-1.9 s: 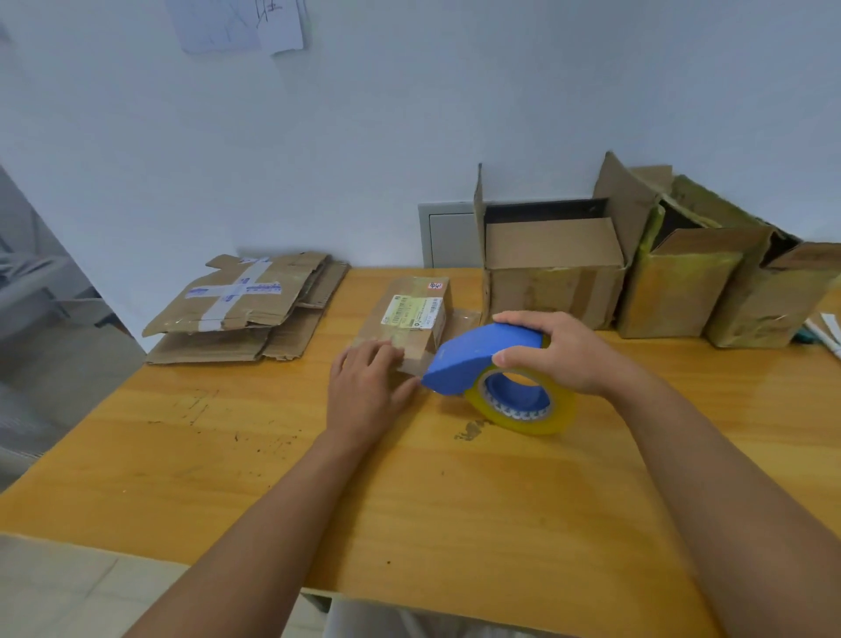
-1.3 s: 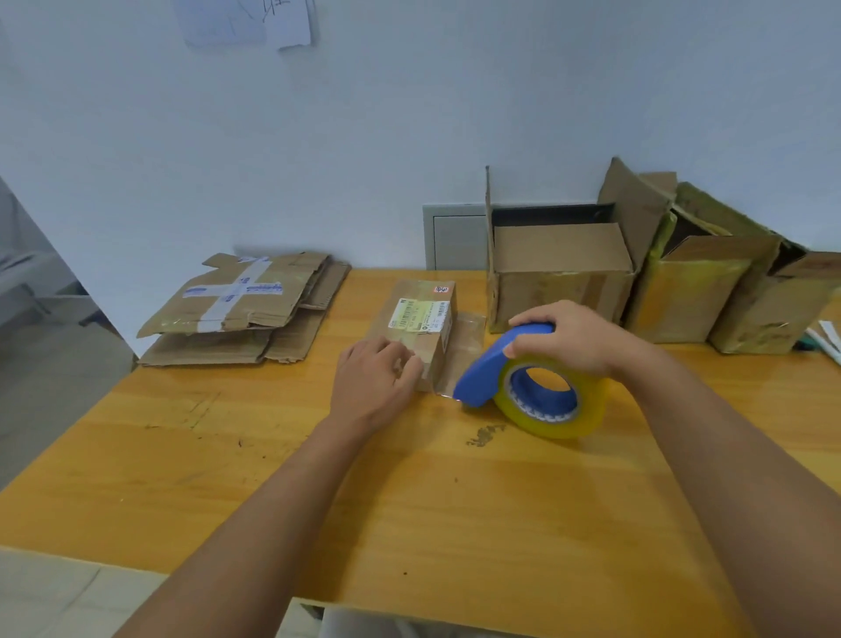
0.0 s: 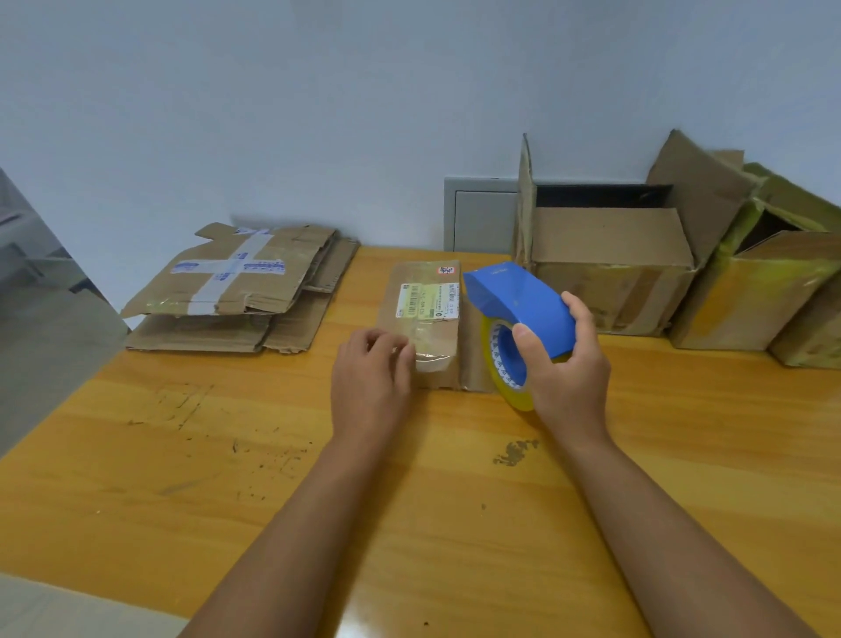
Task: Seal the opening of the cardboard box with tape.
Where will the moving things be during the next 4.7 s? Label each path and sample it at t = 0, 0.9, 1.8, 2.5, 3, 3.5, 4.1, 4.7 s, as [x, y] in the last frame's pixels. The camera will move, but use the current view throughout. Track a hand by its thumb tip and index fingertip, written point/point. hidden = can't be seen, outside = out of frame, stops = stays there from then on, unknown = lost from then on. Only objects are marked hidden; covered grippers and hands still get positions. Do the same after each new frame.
small cardboard box with shipping label: [423, 320] [425, 317] [427, 316] [406, 313] [395, 314] [394, 320] [393, 320] [370, 330]
blue tape dispenser with yellowish tape roll: [516, 329] [520, 330] [521, 330] [524, 286] [433, 269] [430, 270] [424, 270] [468, 272]
left hand: [406, 348]/[403, 345] [444, 355]/[439, 347] [458, 368]/[437, 355] [429, 354]/[419, 340] [412, 357]/[404, 341] [390, 362]/[397, 338] [389, 368]/[390, 333] [447, 350]/[426, 356]
right hand: [527, 328]/[561, 291] [526, 331]/[560, 293] [526, 331]/[561, 293] [531, 284]/[579, 245] [430, 258]/[471, 222] [431, 256]/[471, 222] [420, 253]/[460, 216] [474, 258]/[514, 227]

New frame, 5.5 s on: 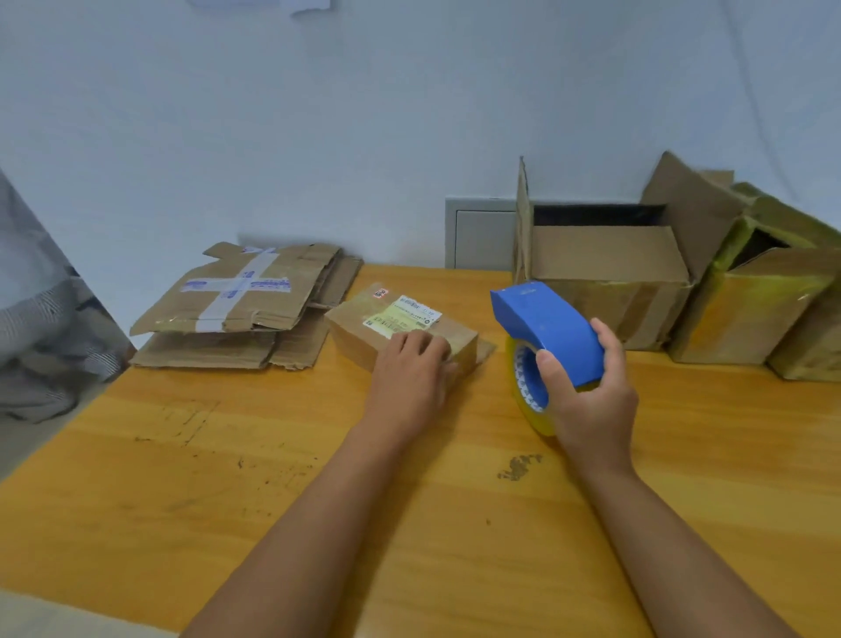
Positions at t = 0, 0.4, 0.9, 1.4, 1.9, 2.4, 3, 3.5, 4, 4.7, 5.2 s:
small cardboard box with shipping label: [401, 330] [434, 331] [421, 348] [406, 357] [426, 342] [441, 353] [418, 360] [405, 369] stops
blue tape dispenser with yellowish tape roll: [547, 351] [549, 353] [549, 353] [550, 353] [549, 353] [541, 352] [488, 318] [484, 326] [485, 325] [483, 327] [477, 330]
left hand: [453, 362]/[443, 351] [478, 351]/[434, 343] [430, 362]/[423, 322] [480, 351]/[415, 333] [450, 376]/[431, 340] [428, 383]/[435, 347] [427, 388]/[428, 362] [395, 333]/[428, 338] [420, 328]/[444, 318] [413, 329]/[423, 322] [388, 328]/[399, 320]
right hand: [550, 357]/[588, 318] [552, 356]/[590, 318] [553, 358]/[592, 321] [552, 360]/[590, 322] [550, 357]/[589, 321] [539, 350]/[589, 313] [511, 303]/[514, 257] [523, 306]/[509, 264] [524, 306]/[508, 263] [516, 297]/[498, 261] [507, 305]/[488, 261]

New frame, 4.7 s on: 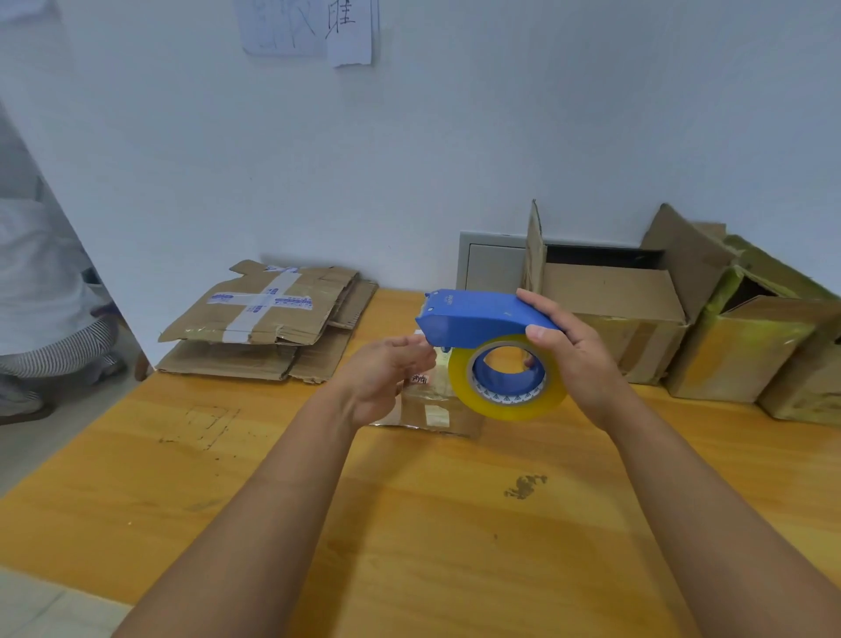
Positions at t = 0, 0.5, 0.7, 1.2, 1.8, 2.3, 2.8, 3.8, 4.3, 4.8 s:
small cardboard box with shipping label: [434, 392] [434, 392] [434, 392] [434, 392] [434, 392] [434, 392] [434, 392] [444, 370] [443, 360] [449, 370]
blue tape dispenser with yellowish tape roll: [499, 351] [494, 354] [491, 354] [499, 351] [501, 351] [509, 351] [558, 378] [539, 413] [514, 411] [566, 431]
left hand: [432, 350]/[440, 344] [409, 349]/[418, 342] [400, 346]/[408, 334] [405, 344]/[422, 367] [423, 347]/[422, 354] [413, 347]/[417, 347] [400, 361]/[400, 367] [396, 377]/[370, 368] [430, 418]/[425, 386] [435, 414]/[426, 389]
right hand: [530, 326]/[515, 293] [523, 332]/[505, 293] [517, 330]/[498, 293] [534, 328]/[516, 294] [535, 329]/[515, 295] [522, 329]/[512, 283] [570, 359]/[551, 315] [545, 390]/[532, 353] [518, 387]/[512, 354] [575, 414]/[553, 368]

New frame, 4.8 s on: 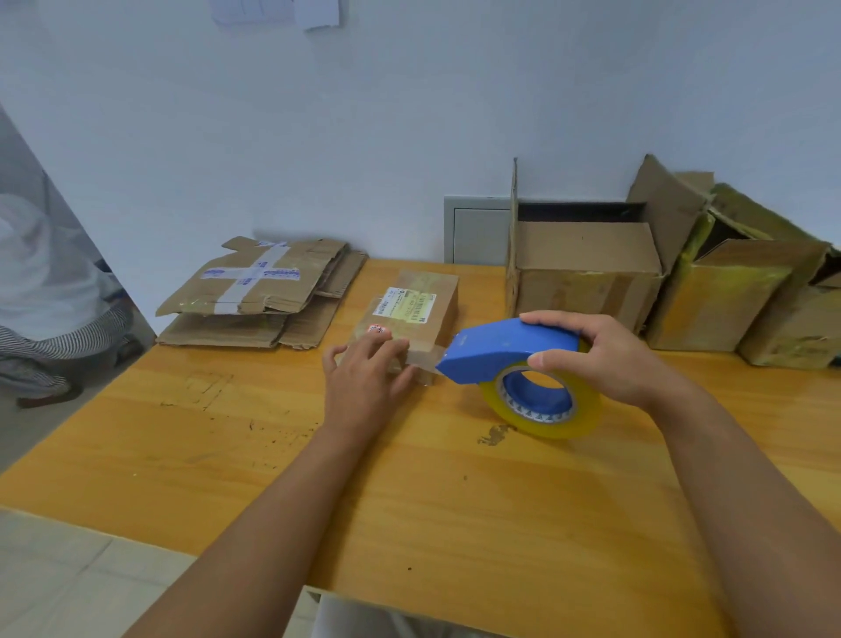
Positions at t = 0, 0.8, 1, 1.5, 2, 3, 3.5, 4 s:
blue tape dispenser with yellowish tape roll: [526, 376] [525, 348] [496, 319] stops
left hand: [413, 371]/[403, 348] [444, 343]/[405, 345] [431, 361]/[407, 354] [429, 356]/[410, 353] [433, 349]/[419, 351] [444, 346]/[423, 339] [431, 340]/[423, 334] [426, 341]/[418, 325]
right hand: [532, 359]/[515, 319] [531, 324]/[539, 292] [502, 300]/[522, 272] [487, 312]/[518, 285] [489, 317]/[519, 289] stops

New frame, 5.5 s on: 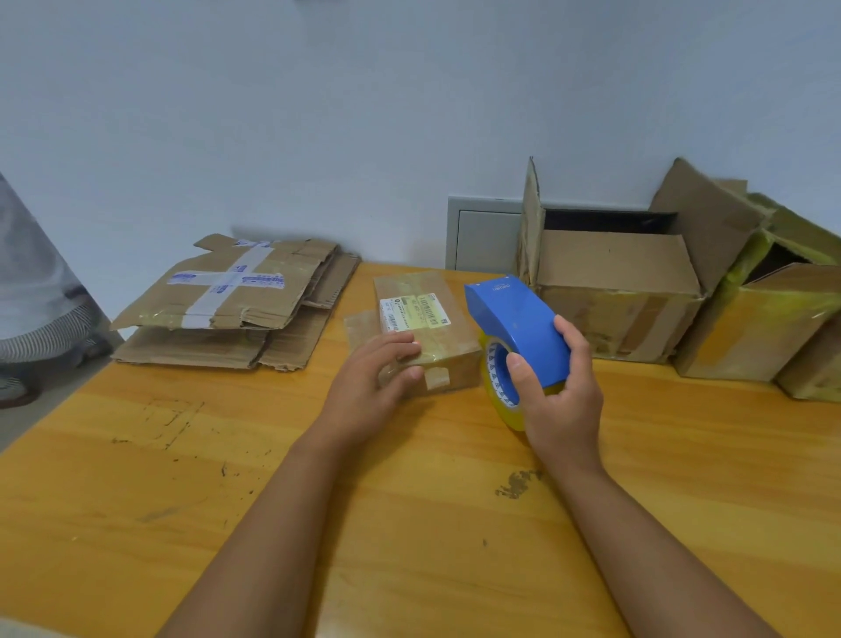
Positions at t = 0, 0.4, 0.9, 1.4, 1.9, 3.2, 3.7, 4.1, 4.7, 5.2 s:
small cardboard box with shipping label: [423, 329] [423, 333] [421, 330] [406, 333] [408, 334] [411, 331] [409, 332] [422, 330] [438, 328] [435, 328]
blue tape dispenser with yellowish tape roll: [516, 345] [516, 345] [528, 308] [454, 286] [453, 284] [456, 285] [455, 286] [485, 293] [554, 365] [585, 387]
left hand: [416, 367]/[421, 344] [409, 369]/[417, 345] [407, 368]/[412, 337] [404, 368]/[401, 331] [390, 361]/[397, 333] [409, 379]/[412, 350] [408, 368]/[414, 354] [417, 368]/[383, 347] [445, 345]/[428, 347] [446, 359]/[445, 324]
right hand: [520, 355]/[555, 317] [519, 356]/[555, 317] [529, 329]/[575, 283] [461, 281]/[491, 244] [460, 278]/[491, 243] [458, 277]/[495, 244] [456, 281]/[494, 248] [479, 300]/[529, 253] [542, 363]/[588, 320] [535, 400]/[534, 342]

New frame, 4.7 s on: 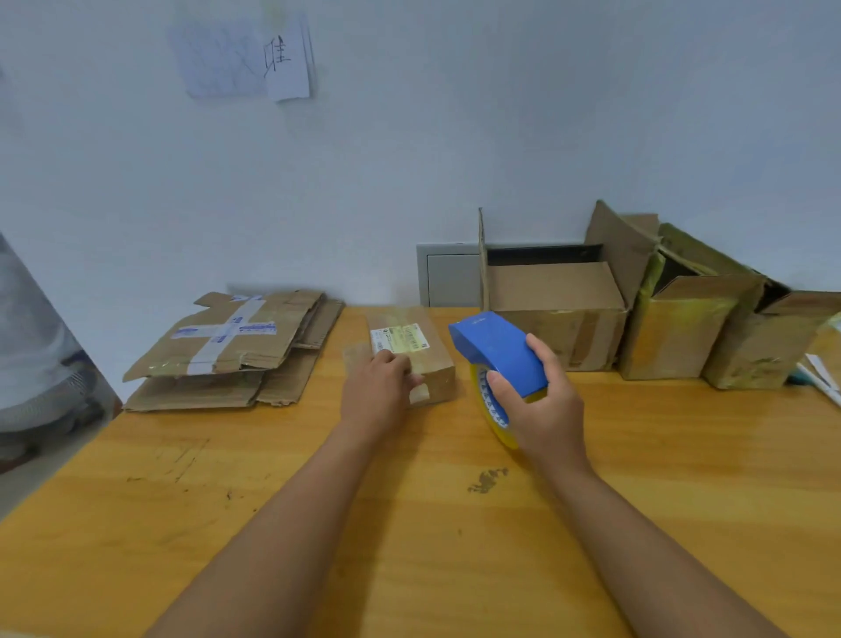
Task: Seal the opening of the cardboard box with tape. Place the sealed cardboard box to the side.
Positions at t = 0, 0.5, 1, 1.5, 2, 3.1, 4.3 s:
small cardboard box with shipping label: [407, 353] [405, 353] [384, 334] [374, 372] [380, 376] [443, 324] [435, 318]
blue tape dispenser with yellowish tape roll: [501, 372] [529, 389] [534, 406] [535, 415] [535, 415] [528, 399] [532, 413]
left hand: [418, 369]/[404, 373] [420, 381]/[417, 351] [370, 349]/[364, 333] [359, 394]/[336, 368] [349, 374]/[366, 394] [428, 343]/[416, 317] [258, 381]/[244, 340]
right hand: [492, 372]/[527, 335] [492, 405]/[487, 357] [474, 416]/[494, 369] [420, 364]/[460, 325] [405, 375]/[425, 347] [488, 414]/[505, 375] [342, 454]/[354, 420]

